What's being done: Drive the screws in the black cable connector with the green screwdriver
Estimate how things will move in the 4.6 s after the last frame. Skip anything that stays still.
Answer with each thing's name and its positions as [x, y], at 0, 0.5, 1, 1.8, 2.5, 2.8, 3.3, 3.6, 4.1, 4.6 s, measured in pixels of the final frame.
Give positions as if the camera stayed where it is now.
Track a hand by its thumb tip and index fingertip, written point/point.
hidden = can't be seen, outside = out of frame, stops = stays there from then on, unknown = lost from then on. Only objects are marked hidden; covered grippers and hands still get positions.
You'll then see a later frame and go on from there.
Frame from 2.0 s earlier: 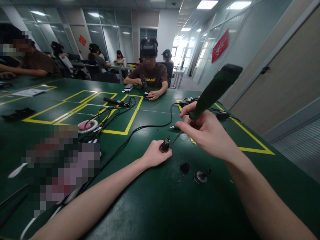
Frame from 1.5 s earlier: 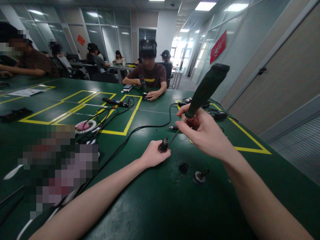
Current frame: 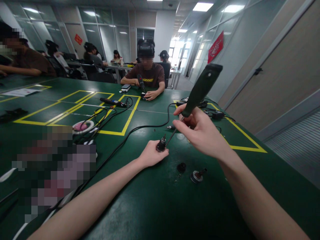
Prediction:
green-handled screwdriver: [191, 103] [193, 105] [199, 108] [190, 103] [192, 103] [193, 103] [194, 104] [190, 103] [196, 105] [196, 105]

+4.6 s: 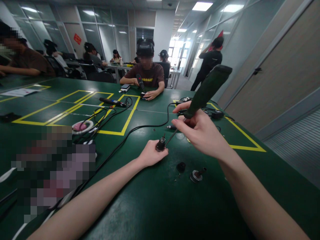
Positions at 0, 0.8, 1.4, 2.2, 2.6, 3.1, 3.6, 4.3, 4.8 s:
green-handled screwdriver: [195, 105] [186, 101] [192, 103] [193, 103] [189, 102] [188, 102] [191, 103] [187, 101] [183, 101]
right hand: [171, 121]/[173, 114] [170, 120]/[172, 117] [172, 124]/[176, 115] [170, 120]/[174, 118] [171, 122]/[174, 115] [169, 124]/[174, 114] [172, 121]/[172, 112] [169, 124]/[176, 116] [167, 125]/[174, 122]

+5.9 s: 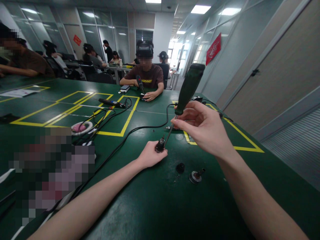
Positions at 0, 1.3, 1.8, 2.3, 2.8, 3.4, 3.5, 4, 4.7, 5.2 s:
green-handled screwdriver: [182, 103] [183, 102] [186, 103] [187, 105] [187, 105] [190, 104] [190, 104] [191, 105] [187, 102] [189, 100]
right hand: [167, 123]/[180, 114] [170, 120]/[174, 108] [173, 115]/[173, 113] [177, 111]/[182, 106] [180, 112]/[188, 85] [181, 112]/[192, 87] [179, 114]/[193, 88] [184, 111]/[215, 62] [180, 94]/[200, 65] [187, 88]/[197, 66]

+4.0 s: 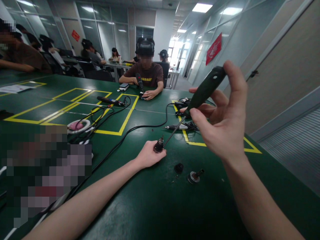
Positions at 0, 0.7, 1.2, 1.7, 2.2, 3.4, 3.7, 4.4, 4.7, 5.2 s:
green-handled screwdriver: [193, 105] [188, 102] [191, 100] [189, 101] [187, 100] stops
right hand: [185, 111]/[220, 60] [182, 94]/[203, 63] [189, 87]/[200, 64] [185, 91]/[200, 59] [177, 98]/[200, 55] [173, 104]/[205, 49] [178, 102]/[202, 53] [176, 102]/[198, 58] [186, 100]/[201, 58] [187, 100]/[204, 60]

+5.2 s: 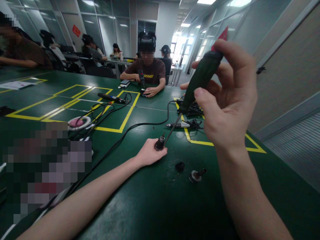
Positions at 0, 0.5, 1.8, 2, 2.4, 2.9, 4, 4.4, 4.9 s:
right hand: [191, 94]/[213, 48] [191, 95]/[212, 48] [186, 91]/[208, 43] [195, 87]/[209, 41] [188, 93]/[213, 37] [169, 101]/[179, 69] [171, 123]/[168, 110] [173, 124]/[168, 111] [174, 126]/[169, 109]

